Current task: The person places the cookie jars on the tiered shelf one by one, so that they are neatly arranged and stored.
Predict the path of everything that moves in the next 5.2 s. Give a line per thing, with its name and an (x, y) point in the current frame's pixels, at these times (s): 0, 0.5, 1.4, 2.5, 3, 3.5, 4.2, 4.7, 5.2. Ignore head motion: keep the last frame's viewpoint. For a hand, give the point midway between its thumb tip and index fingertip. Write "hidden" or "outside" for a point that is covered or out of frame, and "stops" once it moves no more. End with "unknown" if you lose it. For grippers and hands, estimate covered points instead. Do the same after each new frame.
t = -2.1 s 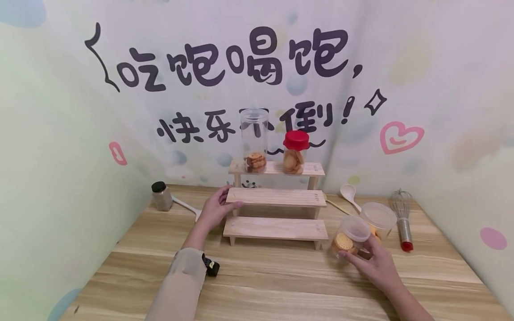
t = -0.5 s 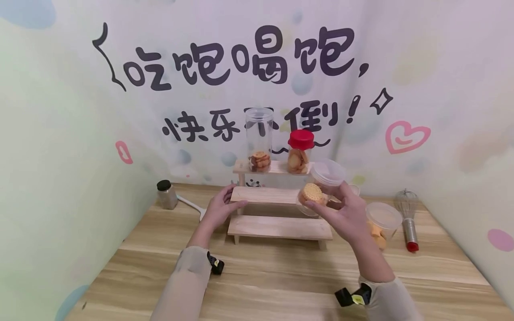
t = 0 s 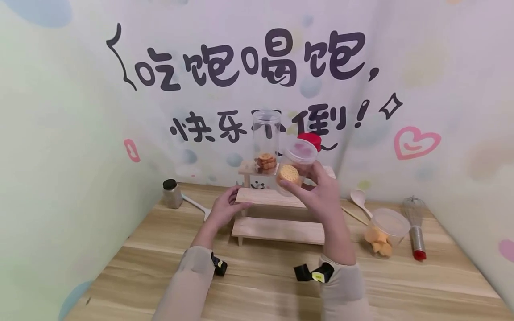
small clear cookie jar with translucent lid: (295, 167) (275, 174) (268, 181) stops
right hand: (288, 174) (269, 178) (264, 186) stops

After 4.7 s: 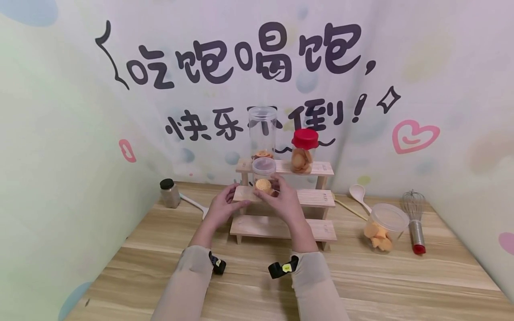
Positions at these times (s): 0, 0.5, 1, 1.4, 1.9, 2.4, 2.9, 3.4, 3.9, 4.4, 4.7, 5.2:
right hand: (261, 183) (262, 183) (267, 178) (282, 172) (342, 194) (392, 216) (380, 234) (378, 234) stops

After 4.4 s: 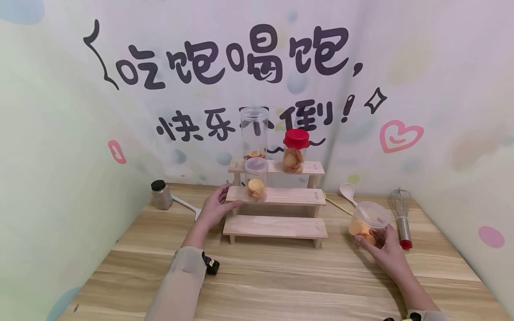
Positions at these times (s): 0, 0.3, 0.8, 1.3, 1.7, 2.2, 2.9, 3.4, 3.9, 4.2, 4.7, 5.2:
wide clear cookie tub with translucent lid: (369, 224) (368, 224) (368, 224) (373, 223) (375, 222) (374, 210) (356, 181) (340, 160) (330, 166) (327, 167) (314, 175) (305, 183)
right hand: (366, 229) (363, 231) (364, 231) (367, 232) (370, 231) (367, 215) (348, 188) (332, 169) (324, 173) (319, 175) (309, 184) (302, 189)

